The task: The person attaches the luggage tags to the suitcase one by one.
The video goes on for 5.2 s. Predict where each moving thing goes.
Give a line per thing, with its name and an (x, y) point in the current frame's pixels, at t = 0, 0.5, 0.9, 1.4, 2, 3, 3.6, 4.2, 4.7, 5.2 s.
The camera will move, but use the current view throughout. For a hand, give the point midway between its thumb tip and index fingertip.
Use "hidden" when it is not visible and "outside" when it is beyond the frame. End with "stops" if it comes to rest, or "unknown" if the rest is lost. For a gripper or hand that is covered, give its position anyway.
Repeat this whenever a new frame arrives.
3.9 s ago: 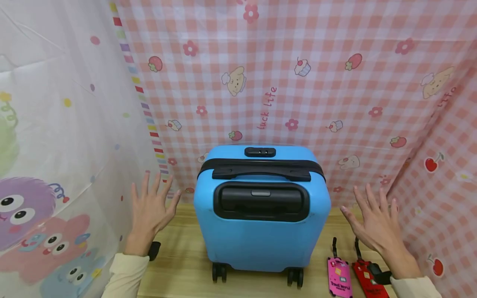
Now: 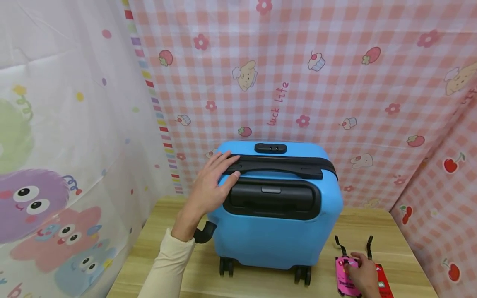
pink luggage tag: (346, 276) (347, 278) (344, 279) (340, 271) (345, 259) (366, 216) (358, 212) (331, 219) (312, 229) (298, 230)
right hand: (343, 254) (340, 254) (337, 256) (337, 252) (343, 238) (361, 192) (352, 182) (321, 186) (299, 194) (285, 195)

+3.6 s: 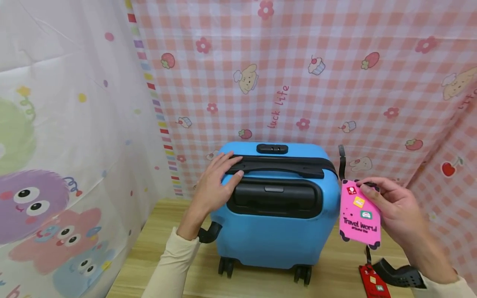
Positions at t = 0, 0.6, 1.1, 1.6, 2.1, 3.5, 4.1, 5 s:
pink luggage tag: (360, 214) (332, 220) (313, 230) (300, 231) (288, 223) (270, 205) stops
left hand: (241, 164) (243, 163) (243, 162) (245, 158) (254, 157) (258, 166) stops
right hand: (352, 184) (322, 188) (300, 196) (286, 197) (274, 192) (264, 176) stops

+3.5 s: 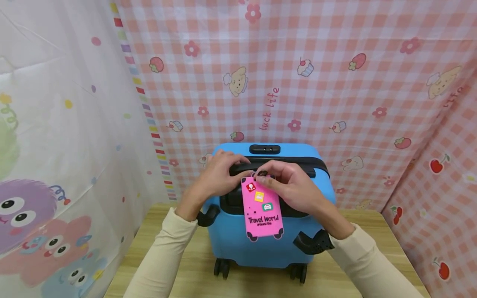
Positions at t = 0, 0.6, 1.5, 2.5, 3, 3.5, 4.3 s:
pink luggage tag: (262, 207) (259, 206) (260, 205) (255, 203) stops
left hand: (250, 169) (249, 171) (251, 168) (249, 159) (246, 152) stops

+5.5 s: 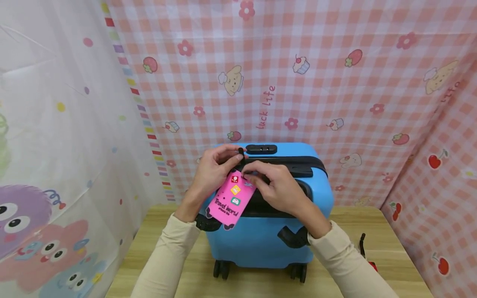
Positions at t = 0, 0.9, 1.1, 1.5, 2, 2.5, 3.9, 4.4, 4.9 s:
pink luggage tag: (232, 199) (238, 203) stops
left hand: (243, 153) (240, 154) (242, 156) (244, 160) (244, 161) (243, 161) (242, 163) (239, 162) (244, 166)
right hand: (243, 174) (245, 163) (245, 163) (246, 164) (244, 165) (245, 165) (243, 165) (242, 165) (244, 169)

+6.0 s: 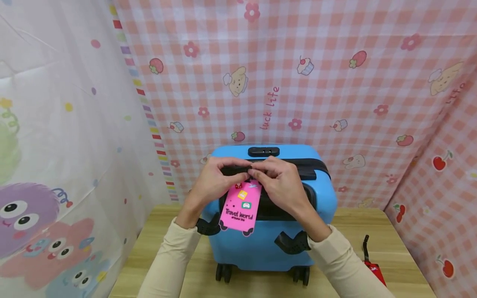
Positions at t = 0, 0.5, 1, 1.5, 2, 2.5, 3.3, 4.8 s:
pink luggage tag: (241, 206) (240, 205) (243, 202) (251, 199) stops

